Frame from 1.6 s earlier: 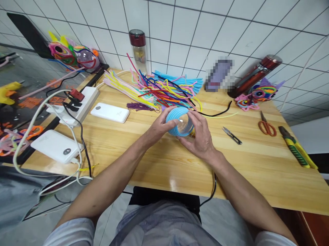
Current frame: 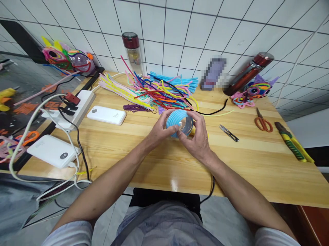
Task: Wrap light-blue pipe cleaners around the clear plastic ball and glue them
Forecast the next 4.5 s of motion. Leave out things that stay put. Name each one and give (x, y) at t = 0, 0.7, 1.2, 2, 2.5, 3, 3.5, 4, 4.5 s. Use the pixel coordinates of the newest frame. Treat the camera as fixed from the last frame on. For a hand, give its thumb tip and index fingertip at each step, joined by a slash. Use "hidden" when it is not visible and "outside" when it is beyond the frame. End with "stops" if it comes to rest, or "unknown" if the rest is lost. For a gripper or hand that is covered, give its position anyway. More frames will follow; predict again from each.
clear plastic ball wrapped in light-blue pipe cleaners: (179, 124) (174, 115) (169, 111) (173, 114) (177, 117) stops
yellow hot glue gun with black cord: (193, 131) (193, 131) (207, 134) (217, 121) (215, 123) stops
left hand: (180, 126)/(176, 111) (169, 118)/(165, 101) (167, 116)/(161, 97) (171, 121)/(165, 99) (176, 127)/(169, 103) stops
right hand: (178, 129)/(186, 113) (205, 135)/(211, 132) (204, 140)/(206, 134) (213, 131)/(202, 129) (207, 133)/(198, 136) (206, 134)/(195, 136) (205, 135)/(195, 137) (205, 136)/(197, 138) (205, 136)/(198, 138)

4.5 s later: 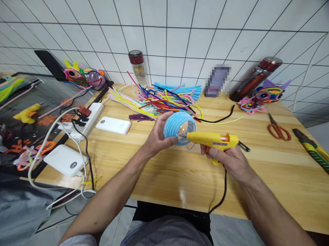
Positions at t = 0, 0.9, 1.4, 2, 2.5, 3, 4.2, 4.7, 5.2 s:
clear plastic ball wrapped in light-blue pipe cleaners: (180, 128) (180, 129) (180, 129) (180, 129) (179, 128) (179, 129) (169, 121) (179, 129) (180, 130)
yellow hot glue gun with black cord: (213, 141) (214, 141) (214, 141) (214, 141) (214, 141) (213, 141) (205, 143) (193, 144) (193, 144)
left hand: (178, 140)/(172, 114) (179, 141)/(172, 114) (179, 141)/(173, 114) (179, 140)/(172, 114) (178, 140)/(172, 115) (179, 139)/(172, 115) (171, 127)/(159, 111) (182, 137)/(170, 117) (184, 139)/(171, 118)
right hand: (208, 148)/(201, 150) (209, 148)/(202, 151) (208, 148)/(203, 151) (209, 148)/(203, 150) (209, 148)/(202, 149) (209, 148)/(202, 150) (205, 141)/(210, 137) (193, 141)/(202, 127) (180, 140)/(191, 117)

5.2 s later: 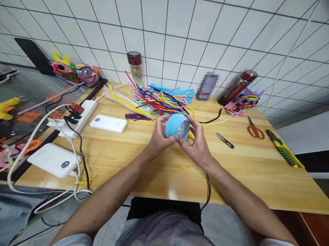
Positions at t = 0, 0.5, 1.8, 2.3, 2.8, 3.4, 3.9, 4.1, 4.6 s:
left hand: (181, 135)/(169, 117) (182, 137)/(171, 118) (186, 141)/(175, 117) (186, 142)/(176, 118) (185, 142)/(176, 118) (185, 139)/(176, 117) (183, 138)/(174, 117) (183, 138)/(174, 117) (180, 135)/(172, 118)

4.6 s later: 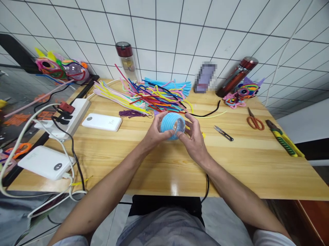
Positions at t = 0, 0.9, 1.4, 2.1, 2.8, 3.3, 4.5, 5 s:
clear plastic ball wrapped in light-blue pipe cleaners: (173, 126) (169, 123) (165, 120) (166, 128) stops
yellow hot glue gun with black cord: (192, 136) (196, 137) (217, 128) (202, 130) (199, 133) stops
left hand: (176, 130)/(167, 114) (173, 128)/(164, 111) (169, 126)/(160, 108) (169, 133)/(166, 117) (170, 134)/(168, 118) stops
right hand: (176, 130)/(184, 114) (195, 144)/(205, 148) (213, 138)/(214, 137) (200, 140)/(194, 139) (196, 143)/(192, 141) (196, 143)/(192, 141) stops

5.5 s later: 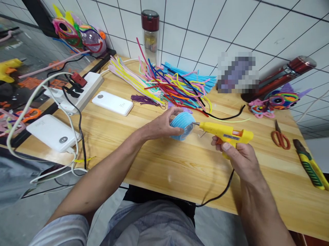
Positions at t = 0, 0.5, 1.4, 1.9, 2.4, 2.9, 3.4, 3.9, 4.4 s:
clear plastic ball wrapped in light-blue pipe cleaners: (182, 126) (174, 106) (184, 122) (185, 122) (184, 122) (184, 121) (185, 121) (180, 110) (200, 68)
yellow hot glue gun with black cord: (227, 135) (217, 133) (210, 141) stops
left hand: (185, 134)/(185, 113) (175, 107)/(167, 94) (188, 124)/(183, 109) (188, 124)/(182, 110) (187, 125)/(182, 110) (186, 124)/(182, 109) (186, 124)/(182, 109) (180, 109)/(176, 98) (199, 59)/(195, 62)
right hand: (221, 143)/(213, 142) (215, 135)/(216, 135) (214, 86)/(212, 86) (214, 86)/(212, 86) (217, 85)/(216, 85) (213, 83)/(210, 82) (212, 84)/(211, 83) (210, 82)/(209, 84) unknown

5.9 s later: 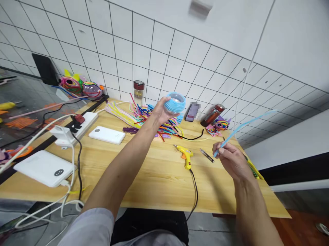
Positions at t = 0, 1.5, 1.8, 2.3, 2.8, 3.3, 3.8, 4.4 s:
clear plastic ball wrapped in light-blue pipe cleaners: (175, 103) (169, 149) stops
light-blue pipe cleaner: (243, 125) (209, 133) (204, 131) (204, 133) (208, 135) (211, 137) (212, 142) (199, 135)
left hand: (172, 97)/(173, 99) (171, 158)/(167, 140) stops
right hand: (217, 147)/(217, 148) (181, 148)/(181, 149) (179, 148)/(180, 149) (178, 148)/(180, 149) (176, 148)/(179, 149) (175, 148)/(179, 149) (177, 148)/(180, 149) (175, 151)/(178, 149)

